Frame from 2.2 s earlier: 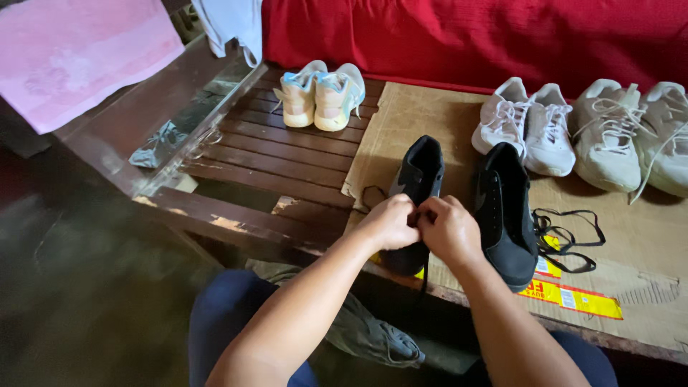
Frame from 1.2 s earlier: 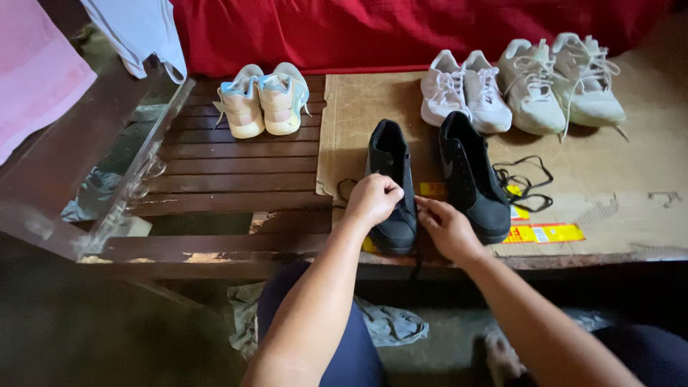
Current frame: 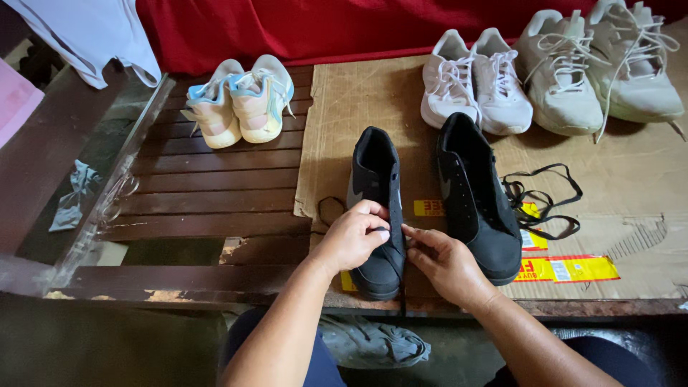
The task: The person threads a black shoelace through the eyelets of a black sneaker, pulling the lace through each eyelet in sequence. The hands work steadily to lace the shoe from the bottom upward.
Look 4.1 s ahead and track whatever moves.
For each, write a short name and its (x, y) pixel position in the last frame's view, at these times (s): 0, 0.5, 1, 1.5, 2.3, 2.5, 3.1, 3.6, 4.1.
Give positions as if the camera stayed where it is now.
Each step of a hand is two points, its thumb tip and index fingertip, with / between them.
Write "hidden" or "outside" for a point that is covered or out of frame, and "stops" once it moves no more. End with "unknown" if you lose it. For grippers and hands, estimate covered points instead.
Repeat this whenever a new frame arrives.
black shoelace: (391, 236) (388, 230) (384, 240) (357, 222) (389, 226) (388, 245) (380, 232) (396, 230) (388, 240)
left hand: (388, 236)/(390, 231) (391, 220)/(388, 219) (379, 222)/(378, 231) (311, 195)/(325, 206) (385, 256)/(376, 257) (386, 252)/(375, 256) (370, 241)/(363, 245) (369, 238)/(361, 247) (381, 254)/(366, 256)
right hand: (409, 254)/(403, 231) (394, 261)/(406, 226) (395, 260)/(405, 224) (392, 269)/(401, 230) (402, 260)/(408, 235) (393, 260)/(393, 250) (400, 245)/(398, 219) (433, 224)/(436, 220) (387, 260)/(386, 248)

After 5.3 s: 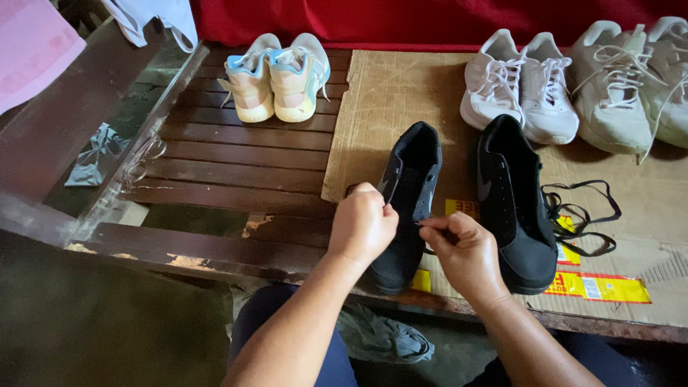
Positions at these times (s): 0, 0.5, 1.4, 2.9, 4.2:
black shoelace: (417, 225) (402, 220) (391, 213) (392, 217) (371, 202)
left hand: (389, 205)/(380, 213) (389, 205)/(379, 210) (381, 206)/(376, 212) (391, 215)/(387, 212) (356, 192)/(353, 193)
right hand: (422, 234)/(425, 228) (405, 223)/(408, 217) (397, 220)/(398, 212) stops

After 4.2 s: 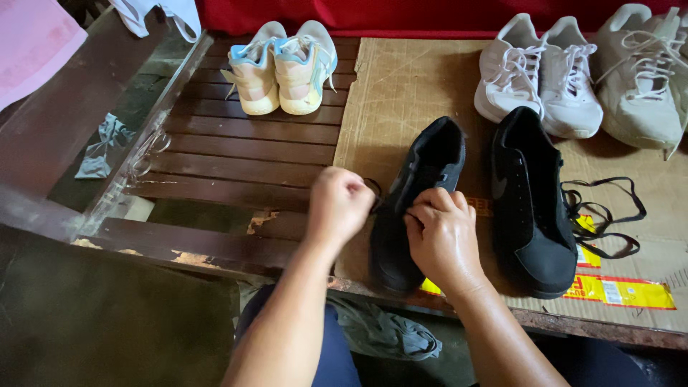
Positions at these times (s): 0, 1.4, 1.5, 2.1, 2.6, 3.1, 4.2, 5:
black sneaker: (415, 199) (414, 196) (416, 197) (415, 202) (417, 204) (423, 207) (431, 222) (423, 194)
black shoelace: (378, 200) (375, 198) (379, 201) (359, 195) (380, 212) (400, 230) outside (386, 201)
left hand: (362, 189)/(359, 190) (382, 209)/(386, 194) (385, 207)/(386, 202) (308, 170)/(307, 171) (376, 221)/(375, 216) (390, 229)/(384, 234) outside (430, 236)/(429, 221)
right hand: (407, 219)/(410, 215) (411, 219)/(411, 213) (411, 219)/(412, 213) (410, 228)/(417, 215) (457, 202)/(455, 201) (458, 209)/(460, 205) (472, 209)/(474, 200) (441, 241)/(438, 243)

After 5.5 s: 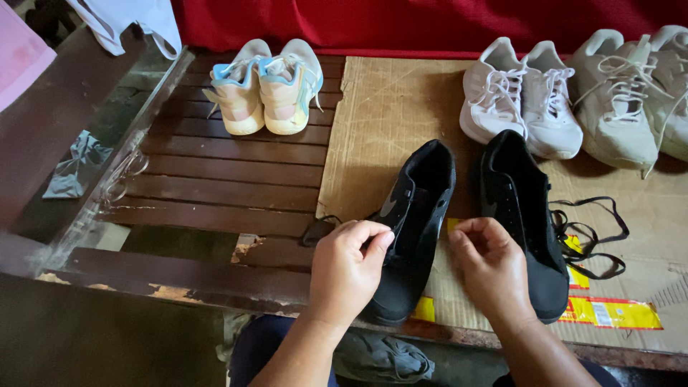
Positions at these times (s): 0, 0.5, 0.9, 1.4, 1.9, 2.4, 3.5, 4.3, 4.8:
black sneaker: (411, 230) (409, 221) (415, 223) (395, 238) (400, 240) (396, 243) (401, 246) (404, 232) (404, 239)
black shoelace: (376, 239) (383, 241) (384, 231) (389, 234) (410, 243) (417, 250) (415, 251) (418, 244) (446, 231)
left hand: (389, 233)/(384, 233) (402, 237)/(394, 238) (410, 238)/(408, 239) (408, 237)/(402, 244) (415, 247)/(417, 255) (417, 261)/(418, 259) (408, 256)/(404, 261) (412, 247)/(410, 242) (406, 256)/(403, 253)
right hand: (453, 235)/(454, 235) (411, 241)/(437, 249) (433, 243)/(437, 254) (423, 240)/(426, 247) (419, 258)/(419, 245) (426, 254)/(431, 252) (421, 254)/(428, 249) (425, 252)/(423, 247) (504, 221)/(499, 228)

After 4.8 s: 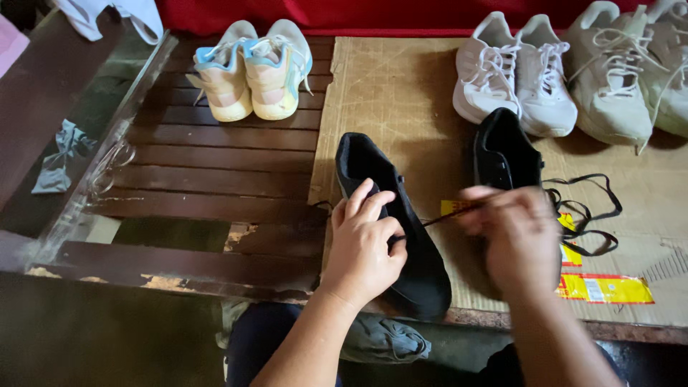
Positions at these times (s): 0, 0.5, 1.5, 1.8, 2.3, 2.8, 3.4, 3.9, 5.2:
black shoelace: (441, 218) (485, 212) (393, 234) (391, 234) (391, 233) (387, 236) (388, 234) (388, 228) (382, 230)
left hand: (400, 244)/(397, 241) (394, 243)/(385, 244) (372, 233)/(385, 223) (372, 234)/(383, 226) (372, 233)/(382, 219) (381, 242)/(377, 235) (383, 246)/(375, 230) (379, 247)/(381, 229) (376, 247)/(371, 234)
right hand: (499, 207)/(494, 214) (671, 193)/(662, 185) (400, 240)/(398, 238) (404, 238)/(400, 237) (404, 238)/(398, 238) (404, 238)/(402, 238) (404, 234)/(403, 233) (402, 241)/(401, 240) (392, 238)/(388, 232)

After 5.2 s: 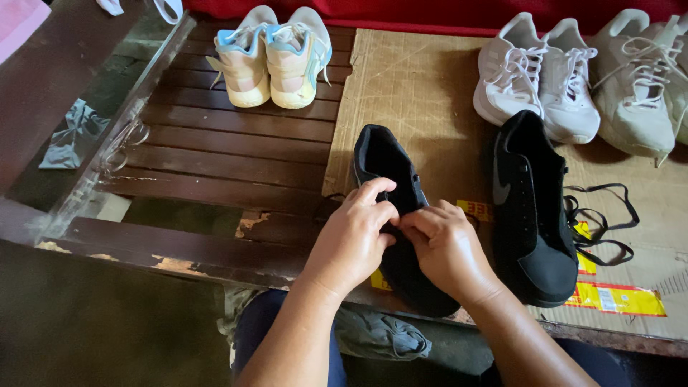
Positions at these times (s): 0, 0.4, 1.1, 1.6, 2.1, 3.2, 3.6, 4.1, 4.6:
left hand: (392, 240)/(389, 227) (391, 241)/(391, 225) (394, 241)/(396, 220) (396, 240)/(397, 220) (398, 238)/(400, 217) (405, 241)/(402, 216) (407, 241)/(403, 214) (408, 241)/(404, 214) (392, 231)/(403, 211)

